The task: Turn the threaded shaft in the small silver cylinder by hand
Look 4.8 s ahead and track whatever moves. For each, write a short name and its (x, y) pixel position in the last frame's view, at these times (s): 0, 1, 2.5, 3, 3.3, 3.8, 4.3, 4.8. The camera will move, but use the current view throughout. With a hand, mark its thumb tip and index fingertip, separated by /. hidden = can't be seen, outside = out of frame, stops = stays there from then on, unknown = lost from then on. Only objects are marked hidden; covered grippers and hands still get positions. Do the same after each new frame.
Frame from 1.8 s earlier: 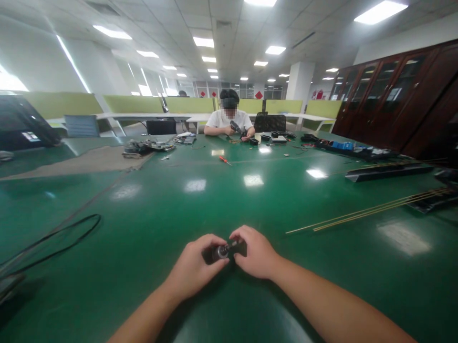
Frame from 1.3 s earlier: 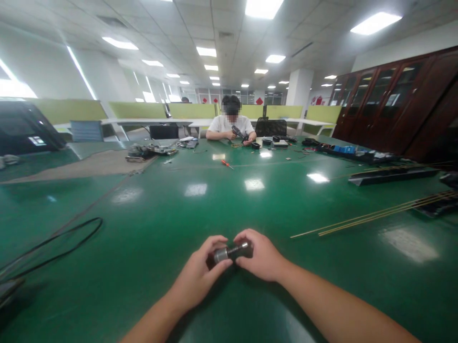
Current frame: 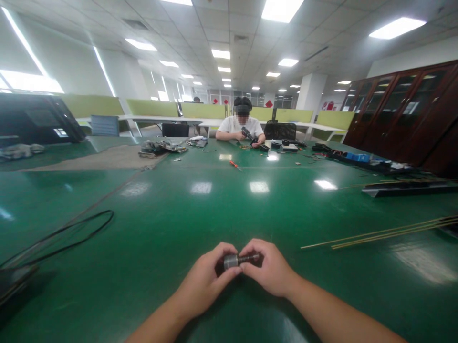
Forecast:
left hand: (238, 267)/(239, 260) (239, 268)/(239, 259) (236, 264)/(236, 256) (236, 264)/(235, 255) (235, 263)/(234, 254) (235, 262)/(234, 254) (234, 260)/(233, 253) (233, 257)/(232, 250)
right hand: (242, 268)/(240, 262) (243, 268)/(244, 263) (245, 264)/(249, 260) (246, 264)/(249, 258) (246, 263)/(249, 257) (247, 261)/(250, 257) (248, 259)/(251, 255) (249, 256)/(253, 253)

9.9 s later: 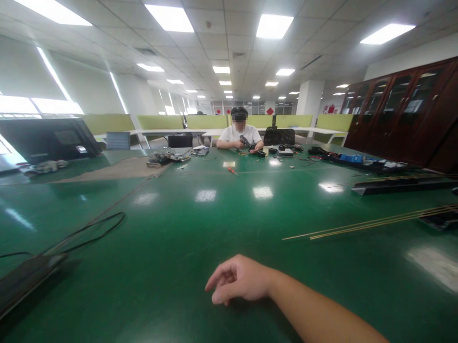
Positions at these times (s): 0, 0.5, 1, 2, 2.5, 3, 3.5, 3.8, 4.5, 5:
right hand: (212, 311)/(207, 294) (211, 311)/(206, 294) (233, 260)/(227, 242) (237, 268)/(228, 246) (233, 269)/(226, 254) (231, 265)/(223, 259) (231, 264)/(225, 260) stops

